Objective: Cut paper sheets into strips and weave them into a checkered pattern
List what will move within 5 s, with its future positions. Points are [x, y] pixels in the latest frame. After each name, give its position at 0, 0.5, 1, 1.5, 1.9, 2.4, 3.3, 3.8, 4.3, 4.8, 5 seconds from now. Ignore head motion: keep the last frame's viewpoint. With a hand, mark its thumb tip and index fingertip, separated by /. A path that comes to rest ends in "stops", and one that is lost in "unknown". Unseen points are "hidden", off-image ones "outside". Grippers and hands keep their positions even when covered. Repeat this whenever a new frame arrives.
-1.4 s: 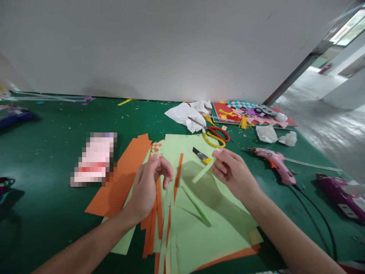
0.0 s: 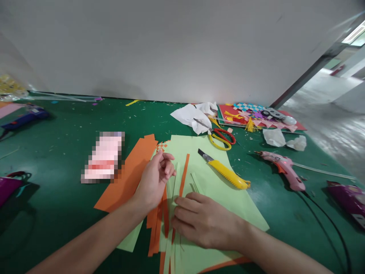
light green paper strip: [171, 221] [172, 222] [178, 218] [230, 203] [202, 179] [194, 177] [194, 183] [193, 187] [195, 199] [198, 198] [199, 198]
left hand: [163, 150]/[172, 159] [164, 151]/[172, 159] [164, 151]/[172, 160] [177, 157]/[183, 168] [193, 167]/[198, 164] [190, 167]/[186, 149] [194, 181]/[192, 154] [195, 176]/[194, 155] [198, 184]/[199, 161] [200, 183]/[206, 163] [202, 179]/[210, 166]
right hand: [178, 225]/[181, 227] [177, 228]/[173, 226] [177, 226]/[180, 227] [210, 183]/[208, 185] [211, 179]/[210, 180] [196, 182]/[201, 194] [194, 180]/[202, 194] [194, 185]/[205, 197] [195, 181]/[193, 181] [201, 181]/[202, 187] [203, 180]/[203, 185]

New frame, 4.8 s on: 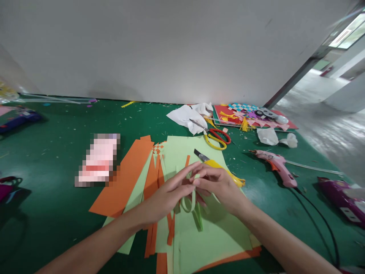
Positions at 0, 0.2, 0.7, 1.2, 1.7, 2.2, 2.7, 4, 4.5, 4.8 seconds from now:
light green paper strip: [193, 198] [193, 198] [190, 197] [187, 196] [189, 196] [187, 197] [185, 196] [183, 193] stops
left hand: [195, 183]/[201, 163] [197, 179]/[205, 166] [197, 180]/[202, 170] [194, 175]/[199, 167] [195, 177]/[200, 177] [197, 178]/[203, 182] [195, 177]/[200, 184] [192, 171]/[195, 181] [196, 177]/[197, 187] [196, 177]/[197, 186]
right hand: [196, 181]/[197, 187] [197, 180]/[197, 184] [195, 181]/[194, 180] [196, 175]/[191, 163] [198, 175]/[192, 168] [197, 176]/[193, 176] [197, 176]/[191, 177] [198, 177]/[188, 169] [199, 176]/[189, 173] [198, 177]/[190, 174]

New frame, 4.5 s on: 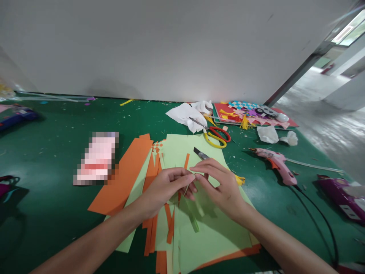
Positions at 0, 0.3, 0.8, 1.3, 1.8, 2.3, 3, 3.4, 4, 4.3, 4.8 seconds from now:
light green paper strip: [186, 190] [185, 191] [184, 193] [185, 194] [185, 194] [183, 194] [182, 193] [187, 196] [193, 181] [194, 181] [197, 177]
left hand: [196, 175]/[196, 185] [195, 175]/[197, 184] [196, 175]/[198, 183] [195, 176]/[198, 183] [193, 173]/[198, 183] [192, 172]/[197, 181] [191, 169]/[195, 181] [195, 173]/[199, 188] [199, 184]/[199, 201] stops
right hand: [198, 174]/[189, 172] [198, 175]/[190, 173] [198, 175]/[190, 173] [197, 174]/[192, 176] [198, 175]/[194, 178] [200, 175]/[191, 166] [197, 177]/[188, 166] [196, 174]/[194, 181] [197, 173]/[198, 180] [198, 172]/[199, 179] [204, 166]/[205, 172]

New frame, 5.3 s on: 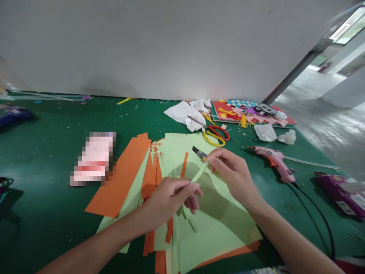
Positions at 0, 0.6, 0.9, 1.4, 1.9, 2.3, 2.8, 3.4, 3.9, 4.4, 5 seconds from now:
light green paper strip: [199, 174] [201, 171] [200, 170] [202, 169] [202, 167] [203, 167] [203, 168] [211, 188] [192, 209] stops
orange paper strip: [171, 224] [171, 224] [171, 224] [171, 224] [171, 224] [171, 224] [171, 224] [171, 224] [171, 224] [179, 189] [170, 206]
left hand: [199, 184]/[202, 200] [198, 183]/[200, 200] [197, 181]/[195, 200] [196, 181]/[199, 194] [194, 179]/[198, 192] [195, 180]/[196, 196] [193, 185]/[200, 202] [160, 151]/[168, 161] [162, 153]/[168, 161] [156, 149]/[159, 153] [161, 152]/[165, 156]
right hand: [209, 157]/[210, 165] [214, 153]/[215, 160] [215, 152]/[215, 159] [218, 149]/[217, 155] [217, 149]/[217, 155] [219, 148]/[218, 154] [218, 147]/[217, 153] [211, 156]/[213, 164] [194, 179]/[184, 174] [190, 181]/[180, 177] [191, 181]/[192, 184]

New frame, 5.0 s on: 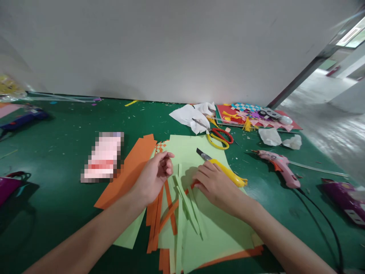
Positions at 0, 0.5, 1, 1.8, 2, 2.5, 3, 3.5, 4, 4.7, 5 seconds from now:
orange paper strip: [176, 205] [178, 198] [192, 172] [198, 188] [188, 178] [192, 176] [201, 176] [188, 188] [191, 182] stops
left hand: [168, 152]/[171, 157] [170, 153]/[173, 158] [176, 155]/[181, 164] [175, 155]/[180, 164] [179, 157]/[186, 166] [195, 179]/[201, 168] [199, 179]/[197, 177] [190, 165]/[193, 180] [192, 166]/[191, 189] [197, 172]/[199, 192] [197, 169]/[207, 189]
right hand: [196, 182]/[196, 185] [203, 170]/[200, 174] [216, 162]/[210, 162] [219, 165]/[211, 160] [213, 167]/[204, 167] [199, 176]/[198, 175] [195, 180]/[200, 180] [193, 197]/[188, 196] [194, 185]/[199, 189] [192, 183]/[196, 190] [192, 182]/[198, 188]

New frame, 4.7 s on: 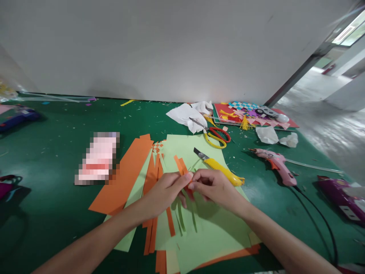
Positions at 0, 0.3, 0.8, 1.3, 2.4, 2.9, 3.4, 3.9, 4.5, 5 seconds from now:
orange paper strip: [188, 183] [187, 182] [188, 187] [188, 189] [199, 198] [200, 198] [195, 198] stops
left hand: [193, 172]/[196, 192] [193, 169]/[204, 189] [193, 173]/[206, 196] [194, 176]/[197, 199] [197, 181]/[206, 196] [199, 181]/[207, 194] [198, 181]/[205, 195] [199, 182]/[202, 196] [202, 186]/[203, 198] [200, 185]/[203, 199]
right hand: [188, 184]/[192, 190] [189, 182]/[195, 188] [187, 185]/[193, 192] [192, 177]/[198, 185] [197, 181]/[199, 183] [198, 179]/[199, 179] [195, 178]/[193, 171] [197, 177]/[196, 176] [199, 175]/[200, 175] [200, 173]/[197, 172]

